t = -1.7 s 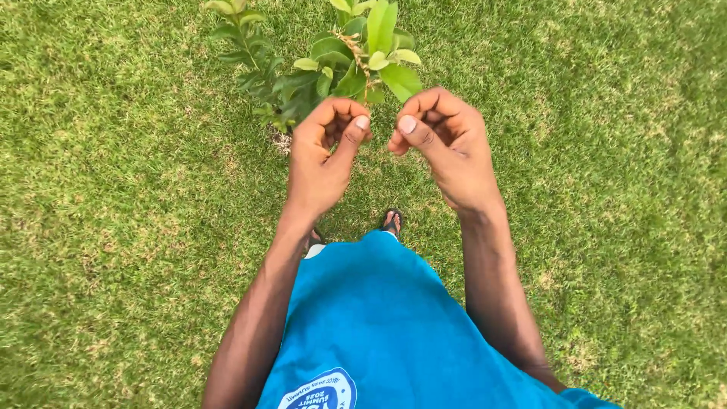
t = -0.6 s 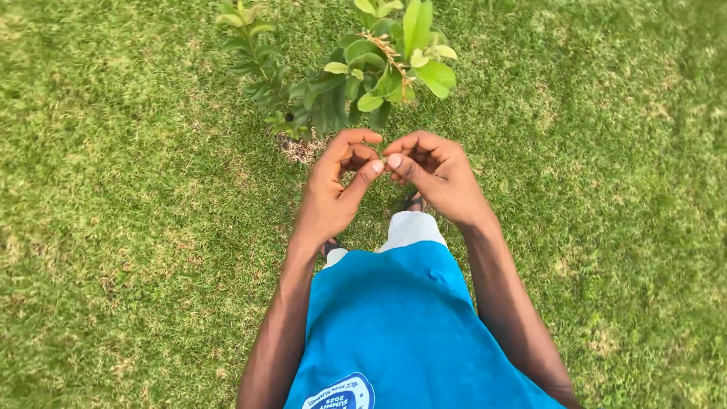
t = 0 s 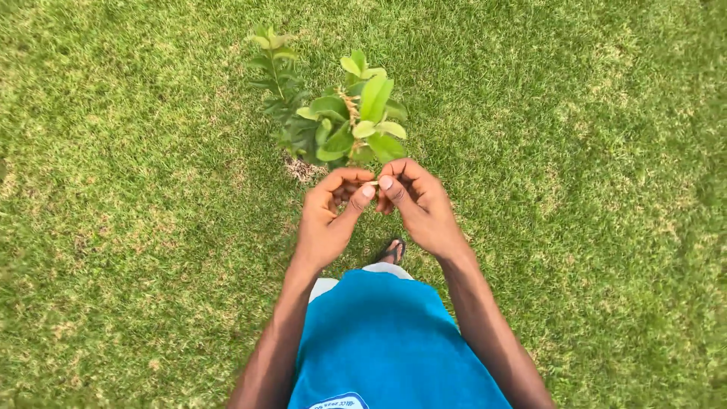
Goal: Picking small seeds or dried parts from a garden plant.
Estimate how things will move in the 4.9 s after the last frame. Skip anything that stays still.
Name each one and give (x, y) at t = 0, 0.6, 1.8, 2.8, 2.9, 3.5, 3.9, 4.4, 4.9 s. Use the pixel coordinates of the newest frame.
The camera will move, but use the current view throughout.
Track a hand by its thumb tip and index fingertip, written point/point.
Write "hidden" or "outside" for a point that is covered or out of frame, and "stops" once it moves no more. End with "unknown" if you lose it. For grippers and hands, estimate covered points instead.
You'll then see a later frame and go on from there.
small tan dried plant piece: (374, 183) (388, 185) (327, 176) (345, 186) (347, 187) (346, 186) (340, 189) (343, 192) (340, 185)
left hand: (369, 189)/(370, 177) (386, 193)/(387, 187) (314, 177)/(325, 173) (339, 188)/(342, 183) (342, 189)/(343, 185) (340, 187)/(344, 186) (333, 192)/(335, 188) (338, 191)/(336, 188) (334, 188)/(341, 187)
right hand: (385, 181)/(379, 183) (396, 181)/(391, 187) (368, 170)/(372, 138) (350, 189)/(354, 184) (353, 193)/(357, 188) (359, 191)/(360, 189) (346, 197)/(349, 191) (347, 199)/(351, 193) (390, 183)/(380, 150)

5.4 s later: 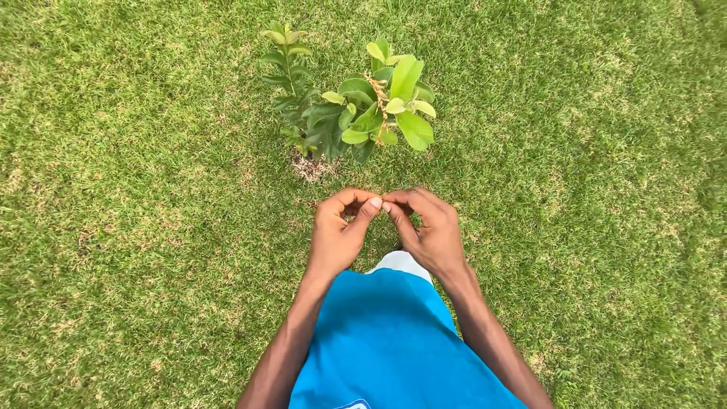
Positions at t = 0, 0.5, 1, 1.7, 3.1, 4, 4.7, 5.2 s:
left hand: (377, 201)/(380, 202) (374, 203)/(375, 210) (354, 170)/(345, 141) (363, 194)/(343, 139) (374, 155)/(367, 144) (376, 147)/(378, 140) stops
right hand: (387, 208)/(388, 197) (405, 208)/(399, 213) (391, 180)/(404, 139) (352, 237)/(334, 175) (382, 156)/(381, 153) (386, 155)/(384, 147) (387, 148)/(386, 136) (390, 150)/(391, 132)

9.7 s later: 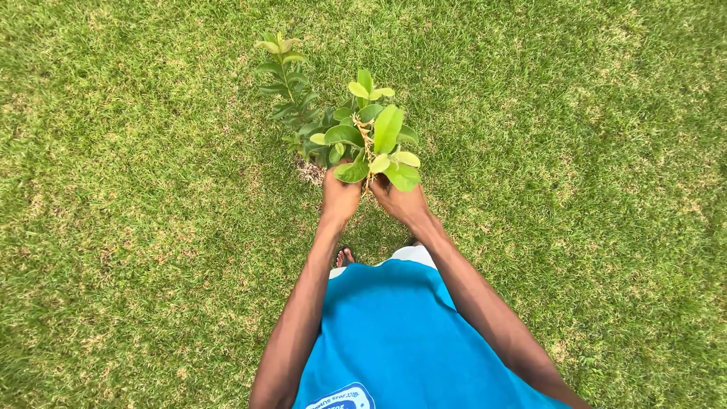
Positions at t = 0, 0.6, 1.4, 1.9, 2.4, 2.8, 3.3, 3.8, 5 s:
small dark seed pod: hidden hidden hidden hidden (361, 241) (367, 250) (361, 259) (359, 256) (351, 261)
left hand: (364, 172)/(366, 165) (362, 171)/(364, 164) (358, 182)/(362, 165) (349, 193)/(344, 179) (362, 249)/(359, 238) (355, 254)/(355, 250) (353, 260)/(353, 253) (354, 261)/(356, 257) (344, 263)/(350, 262)
right hand: (371, 178)/(375, 170) (373, 180)/(374, 169) (382, 188)/(387, 178) (382, 197)/(379, 186) (367, 239)/(365, 234) (374, 250)/(368, 248) (368, 260)/(364, 258) (366, 262)/(360, 255) (359, 272)/(358, 266)

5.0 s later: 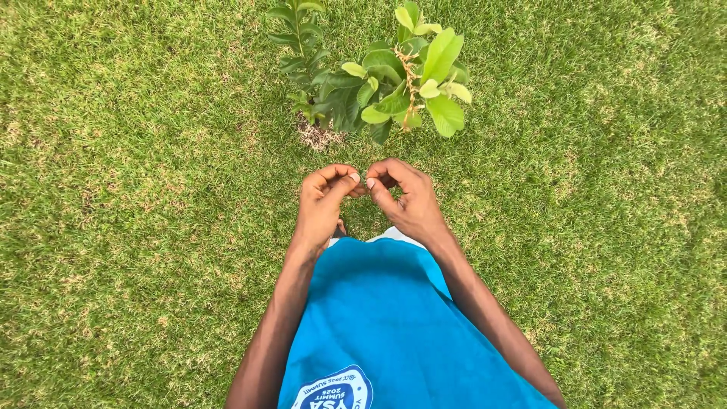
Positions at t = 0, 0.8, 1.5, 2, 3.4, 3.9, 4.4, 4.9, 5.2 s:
small dark seed pod: (361, 177) (350, 172) (349, 173) (335, 164) (344, 175) (363, 186) (364, 185) (359, 186) (364, 190)
left hand: (354, 178)/(361, 179) (345, 174)/(350, 172) (346, 175)/(351, 171) (331, 164)/(337, 164) (340, 177)/(344, 176) (362, 190)/(363, 190) (360, 189)/(362, 184) (355, 189)/(362, 190) (358, 190)/(365, 194)
right hand: (371, 183)/(371, 177) (377, 160)/(380, 133) (414, 144)/(381, 140) (405, 74)/(362, 56) (378, 164)/(371, 147) (373, 195)/(363, 178) (370, 189)/(365, 177) (370, 194)/(360, 177) (373, 197)/(368, 186)

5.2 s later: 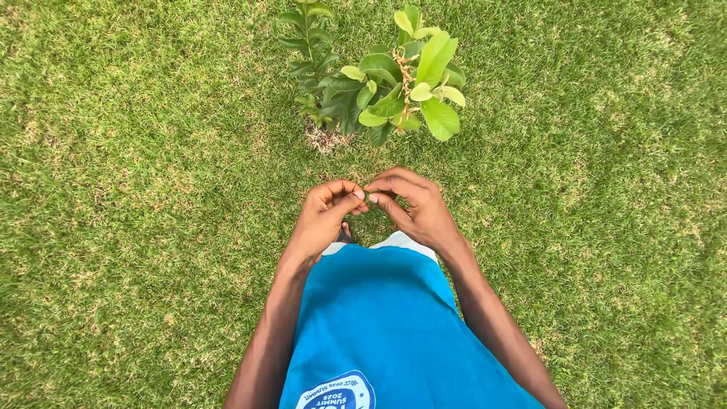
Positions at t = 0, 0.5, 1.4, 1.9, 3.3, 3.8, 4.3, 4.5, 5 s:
right hand: (373, 199)/(368, 188) (377, 190)/(377, 185) (371, 194)/(372, 189) (369, 197)/(374, 192) (374, 194)/(373, 184) (375, 197)/(378, 190) (371, 205)/(377, 193) (376, 198)/(379, 191) (382, 194)/(386, 190)

